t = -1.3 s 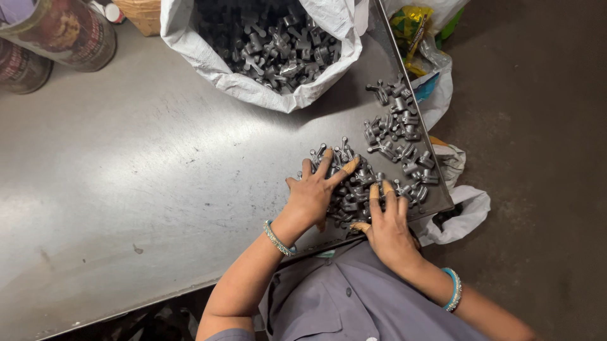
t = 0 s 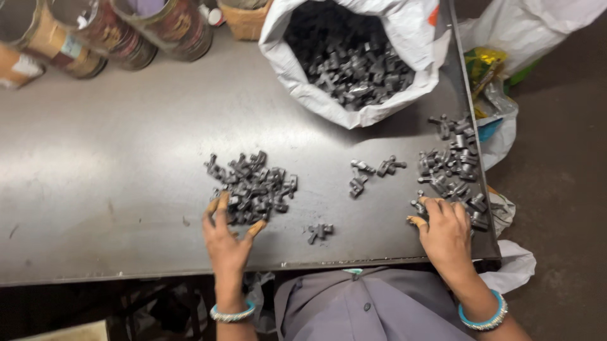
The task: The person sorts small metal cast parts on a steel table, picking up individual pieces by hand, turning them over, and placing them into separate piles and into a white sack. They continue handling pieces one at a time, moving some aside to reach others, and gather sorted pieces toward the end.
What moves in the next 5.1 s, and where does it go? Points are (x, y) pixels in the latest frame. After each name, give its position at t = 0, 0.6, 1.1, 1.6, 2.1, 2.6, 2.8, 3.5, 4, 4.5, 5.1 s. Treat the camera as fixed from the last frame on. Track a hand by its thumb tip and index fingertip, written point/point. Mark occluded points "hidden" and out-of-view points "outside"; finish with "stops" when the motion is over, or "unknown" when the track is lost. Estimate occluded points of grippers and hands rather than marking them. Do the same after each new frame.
heap of small metal cast parts: (251, 188) (253, 199) (253, 199) (253, 199) (253, 199) (260, 202) (258, 198) (73, 113) (65, 112) stops
metal cast part with ball-tipped stem: (419, 204) (357, 219) (362, 230) (348, 228) (282, 227) hidden hidden hidden hidden hidden hidden
small bunch of metal cast parts: (374, 173) (374, 173) (374, 173) (374, 173) (364, 187) (328, 230) hidden hidden hidden hidden hidden
small grey metal cast piece: hidden hidden hidden hidden hidden hidden hidden (112, 95) (101, 95) (171, 148) (430, 253)
left hand: (263, 223)/(224, 193) (284, 234)/(250, 206) (326, 230)/(318, 212) (336, 228)/(336, 224) (281, 226)/(276, 223) (279, 252)/(209, 226) (265, 242)/(205, 214) (92, 143)/(30, 118) (64, 127)/(7, 108) (40, 127)/outside (174, 214)/(155, 181)
right hand: (414, 218)/(424, 199) (353, 231)/(367, 213) (361, 242)/(378, 221) (370, 239)/(378, 200) (364, 218)/(363, 167) (346, 249)/(318, 188) (306, 236)/(287, 172) (52, 137)/(35, 78) (98, 112)/(94, 87) (159, 168)/(164, 149) (420, 259)/(416, 243)

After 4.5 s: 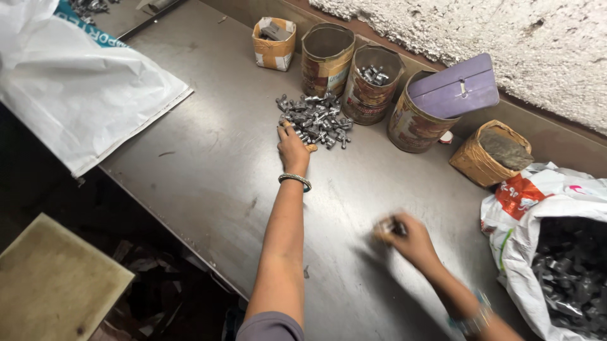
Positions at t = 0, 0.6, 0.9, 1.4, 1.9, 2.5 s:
small grey metal cast piece: (396, 227) outside outside outside hidden hidden
left hand: (318, 139)/(280, 106) (365, 280)/(380, 248) outside outside outside outside
right hand: (369, 230)/(380, 219) outside outside outside outside outside

